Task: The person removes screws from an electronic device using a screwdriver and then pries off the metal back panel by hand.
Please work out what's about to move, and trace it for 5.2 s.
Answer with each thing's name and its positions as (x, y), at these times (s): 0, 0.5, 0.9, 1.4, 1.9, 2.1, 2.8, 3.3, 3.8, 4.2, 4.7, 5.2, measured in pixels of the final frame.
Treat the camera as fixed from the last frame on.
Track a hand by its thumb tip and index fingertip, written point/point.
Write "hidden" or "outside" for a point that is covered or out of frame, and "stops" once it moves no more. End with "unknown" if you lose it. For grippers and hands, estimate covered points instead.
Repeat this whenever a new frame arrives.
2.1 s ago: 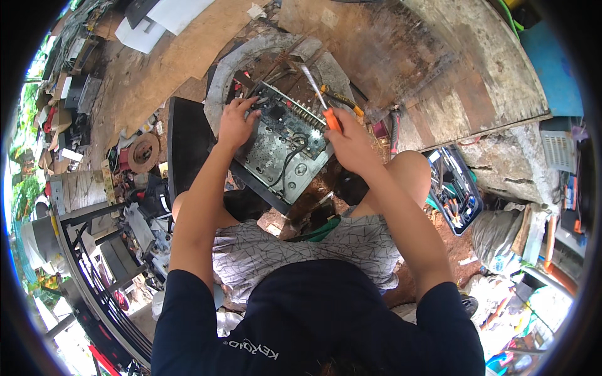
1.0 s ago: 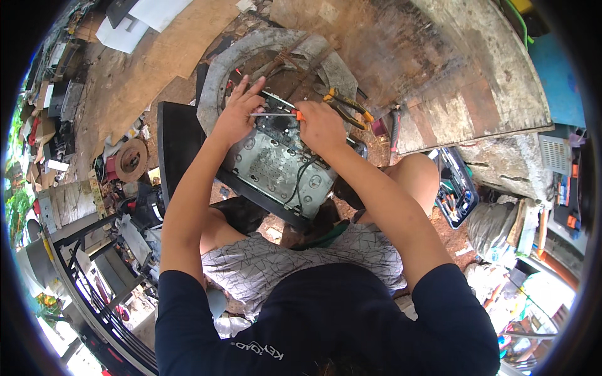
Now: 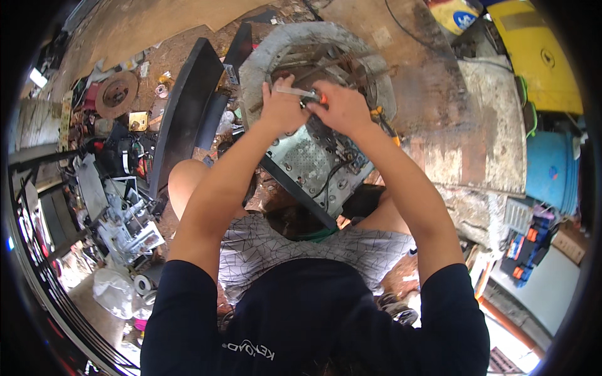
metal video recorder chassis with connector panel: (315, 162) (324, 158) (326, 157) (322, 151) (323, 149) (336, 164) (332, 147) (334, 155) stops
orange-handled screwdriver: (313, 96) (320, 105) (388, 90) (361, 121) (359, 118) (361, 116) (342, 184) (412, 190) (434, 184) (470, 188) (422, 201) (399, 184)
left hand: (309, 109)/(298, 88) (316, 107)/(305, 93) (315, 107)/(302, 93) (305, 113)/(296, 105) (259, 128)/(264, 121) (259, 126)/(267, 118) (318, 119)/(316, 114) (318, 137)/(318, 126) (310, 135)/(309, 124) (306, 135)/(310, 123) (311, 138)/(310, 140) (317, 140)/(317, 141)
right hand: (320, 100)/(319, 87) (320, 101)/(315, 89) (367, 96)/(370, 89) (358, 129)/(365, 123) (366, 128)/(369, 122) (369, 131)/(378, 115) (352, 178)/(363, 158) (390, 195)/(403, 173) (424, 196)/(439, 175) (480, 206)/(485, 190) (440, 212)/(438, 198) (422, 195)/(414, 179)

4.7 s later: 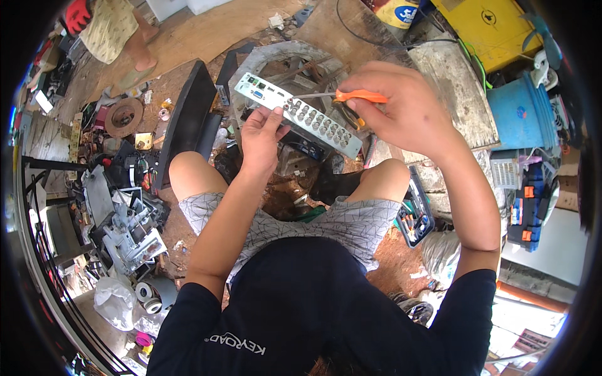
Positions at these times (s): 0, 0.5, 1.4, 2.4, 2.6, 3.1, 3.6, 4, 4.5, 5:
metal video recorder chassis with connector panel: (299, 120) (299, 120) (297, 118) (295, 114) (291, 111) (298, 111) (304, 104) (306, 106) (302, 107) (305, 102)
orange-handled screwdriver: (340, 96) (323, 93) (323, 89) (316, 80) (330, 60) (337, 38) (349, 30) (360, 33) (311, 63) (315, 67)
left hand: (278, 108)/(278, 111) (283, 109)/(283, 111) (285, 107)/(286, 112) (293, 102)/(294, 100) (309, 91)/(307, 91) (316, 78)/(312, 80) (327, 66)/(322, 72) (329, 71)/(326, 77) (300, 94)/(301, 96) (297, 91)/(299, 95)
right hand: (359, 101)/(352, 91) (342, 96)/(332, 87) (342, 92)/(331, 81) (337, 76)/(322, 69) (339, 56)/(327, 47) (335, 33)/(348, 38) (350, 27)/(358, 30) (360, 30)/(366, 31) (311, 56)/(329, 53) (324, 65)/(346, 59)

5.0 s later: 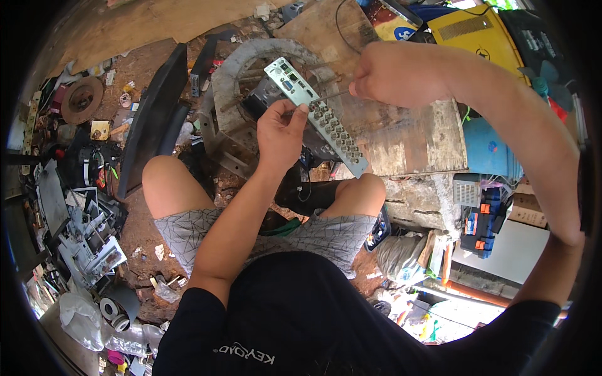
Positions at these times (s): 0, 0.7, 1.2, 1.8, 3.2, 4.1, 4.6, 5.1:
orange-handled screwdriver: (346, 92) (344, 88) (349, 83) (358, 78) (352, 78) (352, 77) (359, 81) (378, 85)
right hand: (361, 96)/(378, 92) (363, 97)/(341, 74) (364, 87)/(363, 74) (362, 86)/(370, 76) (372, 79)/(359, 55) (366, 83)/(348, 50) (382, 82)/(361, 57) (381, 106)/(378, 92)

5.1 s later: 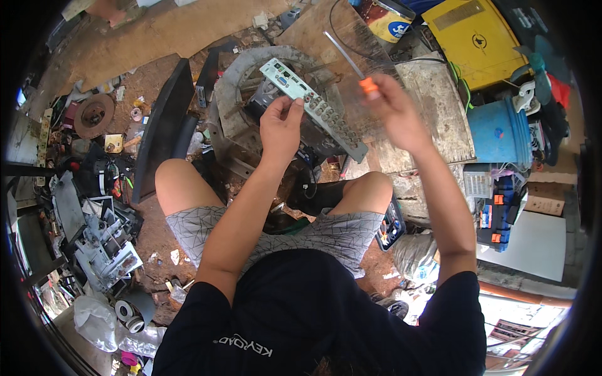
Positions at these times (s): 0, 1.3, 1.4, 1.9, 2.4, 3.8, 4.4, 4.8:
metal video recorder chassis with connector panel: (307, 115) (304, 120) (303, 121) (307, 117) (302, 116) (308, 131) (293, 131) (285, 134)
orange-handled screwdriver: (362, 77) (280, 74) (278, 77) (370, 91) (354, 139) (330, 149) (375, 158) (367, 158)
left hand: (298, 99)/(300, 100) (292, 101)/(295, 94) (295, 98)/(298, 94) (299, 94)/(297, 99) (404, 299)/(416, 289) (284, 115)/(273, 77) (285, 105)/(280, 80) (264, 110)/(268, 85)
right hand: (367, 97)/(364, 85) (299, 88)/(301, 75) (298, 91)/(298, 77) (351, 100)/(363, 102) (338, 149)/(348, 126) (316, 165)/(336, 132) (369, 163)/(376, 152) (367, 163)/(371, 154)

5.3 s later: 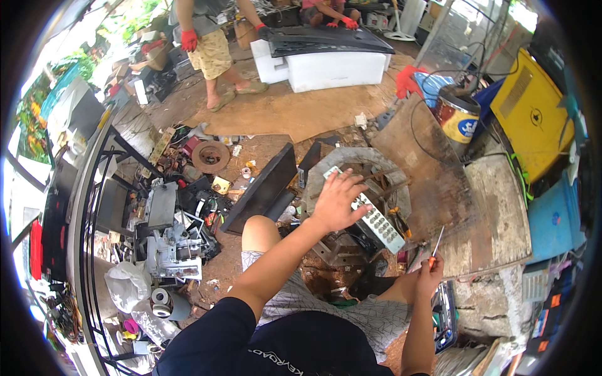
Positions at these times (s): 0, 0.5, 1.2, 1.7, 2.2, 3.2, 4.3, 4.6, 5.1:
metal video recorder chassis with connector panel: (365, 213) (363, 212) (371, 222) (353, 217) (347, 218) (364, 210) (364, 210) (365, 210) (368, 215)
orange-handled screwdriver: (434, 256) (437, 253) (435, 244) (411, 315) (416, 299) hidden hidden hidden hidden
left hand: (368, 207)/(365, 186) (371, 207)/(366, 187) (366, 206)/(367, 186) (349, 193)/(350, 174) (345, 193)/(344, 175) (368, 204)/(366, 185) stops
right hand: (425, 261)/(431, 256) (430, 260)/(439, 249) (433, 253)/(435, 250) (411, 313)/(410, 314) (408, 301)/(416, 306) (420, 255)/(429, 246) (422, 254)/(429, 247) stops

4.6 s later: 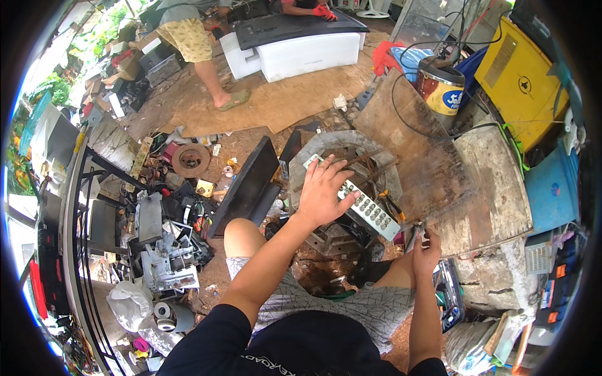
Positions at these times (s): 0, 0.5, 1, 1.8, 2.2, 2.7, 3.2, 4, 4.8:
metal video recorder chassis with connector panel: (352, 200) (357, 205) (355, 204) (348, 196) (334, 192) (354, 192) (354, 195) (351, 201) (352, 202)
blue and black screwdriver: hidden hidden hidden hidden (208, 32) (235, 16) (426, 192) (386, 189) (377, 195)
left hand: (356, 194)/(350, 173) (355, 191)/(351, 171) (344, 188)/(348, 165) (364, 216)/(355, 178) (372, 212)/(362, 170) (370, 214)/(363, 174) (361, 215)/(358, 176) (356, 221)/(351, 181) (357, 220)/(351, 180)
right hand: (419, 238)/(425, 229) (420, 241)/(427, 233) (420, 238)/(427, 231) (265, 68)/(277, 48) (194, 40)/(207, 24) (216, 17)/(221, 16) (431, 209)/(429, 190) (404, 193)/(396, 186) (393, 199)/(393, 195)

